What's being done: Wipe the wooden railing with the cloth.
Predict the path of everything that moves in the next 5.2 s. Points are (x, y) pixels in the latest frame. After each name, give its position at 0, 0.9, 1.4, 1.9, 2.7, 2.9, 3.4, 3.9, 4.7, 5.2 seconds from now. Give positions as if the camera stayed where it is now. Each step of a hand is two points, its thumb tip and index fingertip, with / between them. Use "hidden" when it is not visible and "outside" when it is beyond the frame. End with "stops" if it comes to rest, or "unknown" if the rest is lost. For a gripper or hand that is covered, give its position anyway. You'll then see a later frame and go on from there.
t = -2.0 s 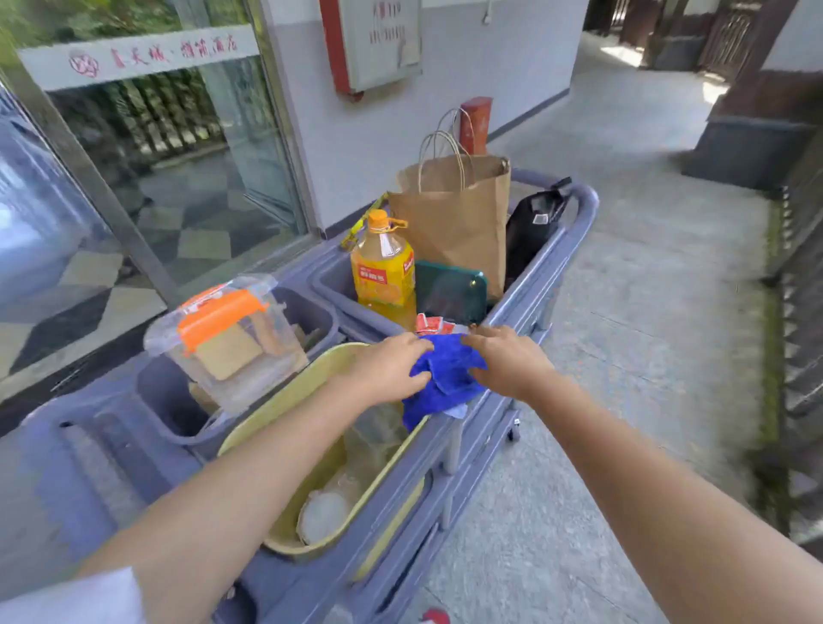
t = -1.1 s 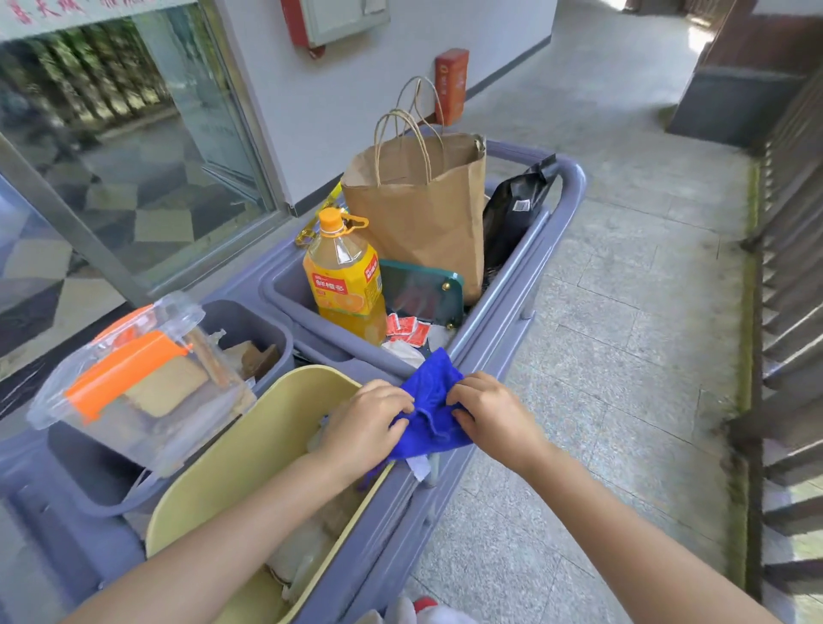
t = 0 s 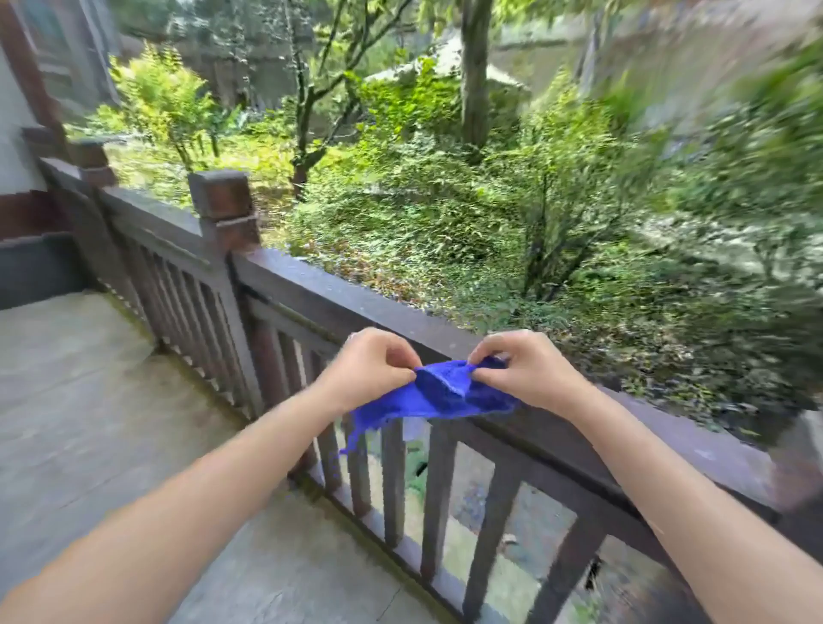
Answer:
blue cloth: (437, 392) (690, 435) (678, 441) (589, 404) (568, 399) (503, 366) (434, 342) (337, 293) (313, 285) (259, 263)
left hand: (404, 376)/(419, 375) (650, 411)/(664, 418) (676, 401)/(692, 387) (606, 401)/(621, 378) (631, 425)/(641, 399) (540, 387)/(552, 369) (470, 351)/(485, 336) (357, 296)/(376, 290) (327, 291)/(343, 284) (279, 263)/(290, 256)
right hand: (479, 375)/(472, 370) (720, 453)/(717, 453) (717, 419)/(724, 397) (617, 399)/(644, 381) (676, 432)/(700, 421) (578, 398)/(599, 382) (505, 364)/(524, 350) (427, 327)/(455, 320) (355, 304)/(377, 293) (311, 281)/(333, 273)

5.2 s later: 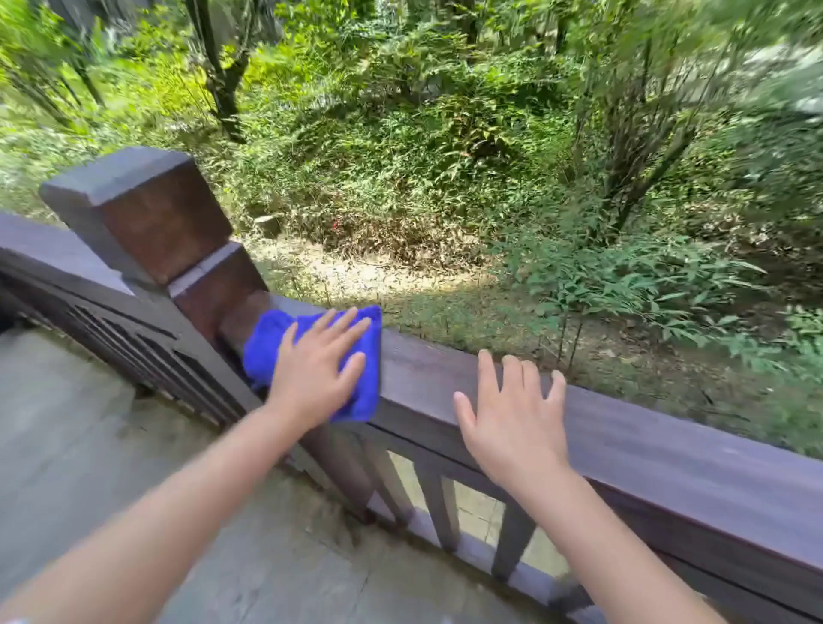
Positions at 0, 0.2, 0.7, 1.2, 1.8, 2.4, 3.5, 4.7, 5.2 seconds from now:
blue cloth: (315, 360) (357, 374) (281, 328) (323, 357) (355, 368) (316, 386) outside (154, 277) (125, 264)
left hand: (361, 351)/(366, 316) (410, 369)/(418, 330) (313, 318)/(320, 290) (364, 342)/(349, 304) (345, 392)/(346, 332) (291, 406)/(301, 370) outside (149, 265)/(173, 245) (123, 264)/(148, 243)
right hand: (461, 389)/(488, 347) (432, 379)/(457, 339) (366, 359)/(394, 320) (383, 328)/(390, 296) (361, 381)/(354, 330) (336, 389)/(315, 378) outside (160, 271)/(186, 250) (130, 262)/(160, 244)

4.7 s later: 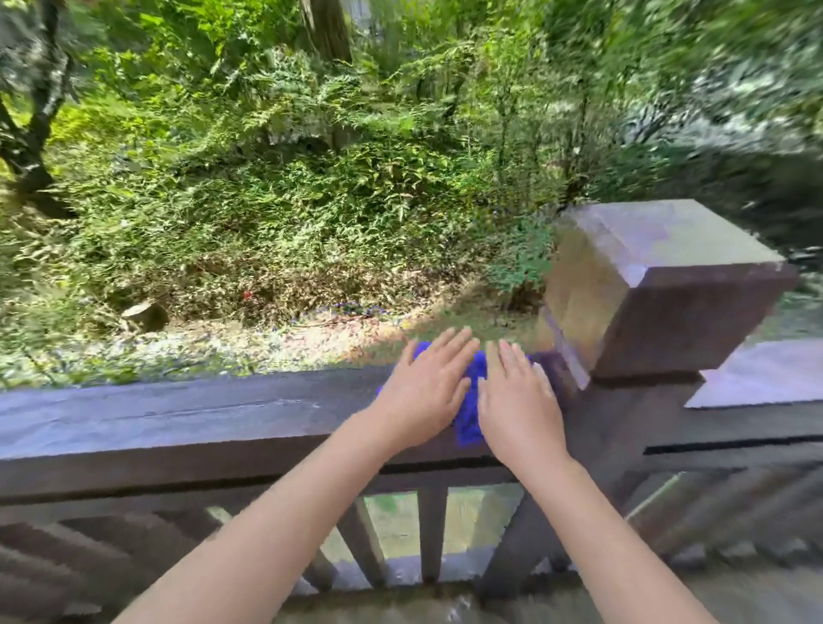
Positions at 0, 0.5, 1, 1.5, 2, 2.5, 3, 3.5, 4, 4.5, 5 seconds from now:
blue cloth: (460, 390) (373, 393) (423, 398) (351, 404) (178, 420) (106, 426) outside outside outside outside outside
left hand: (466, 375)/(475, 338) (384, 391)/(389, 352) (481, 383)/(482, 346) (392, 403)/(398, 362) (221, 404)/(229, 360) (145, 425)/(168, 379) outside outside outside outside outside
right hand: (484, 376)/(493, 339) (391, 385)/(415, 346) (488, 374)/(490, 333) (445, 393)/(469, 354) (335, 397)/(353, 348) (195, 409)/(224, 361) (11, 420)/(63, 375) outside outside outside outside

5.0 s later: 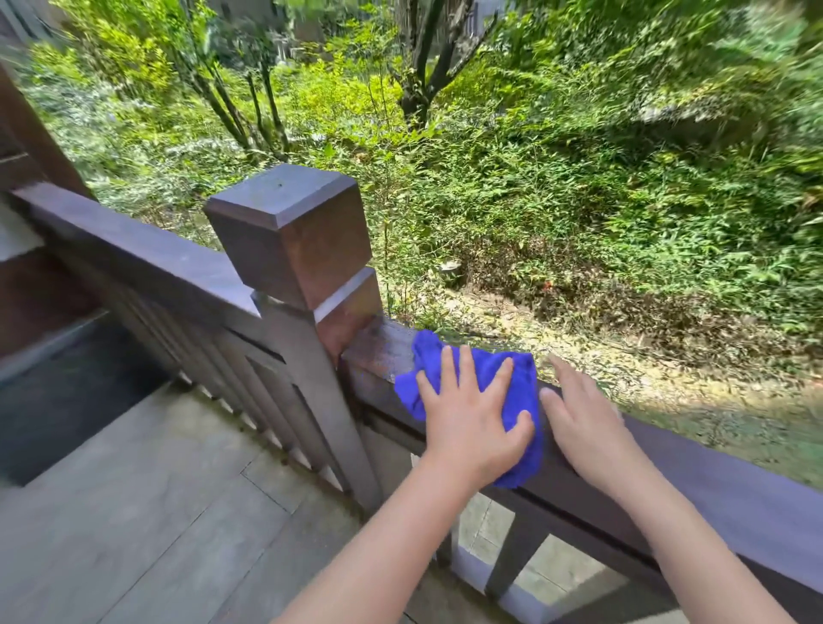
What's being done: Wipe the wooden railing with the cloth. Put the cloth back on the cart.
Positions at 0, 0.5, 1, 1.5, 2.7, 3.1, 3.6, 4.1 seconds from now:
blue cloth: (472, 401) (491, 417) (488, 427) (653, 543) hidden hidden hidden hidden
left hand: (522, 412)/(503, 358) (478, 414)/(475, 357) (463, 451)/(476, 416) (622, 522)/(647, 481) unknown
right hand: (542, 387)/(545, 350) (490, 430)/(494, 364) (501, 452)/(492, 403) (671, 550)/(658, 493) unknown

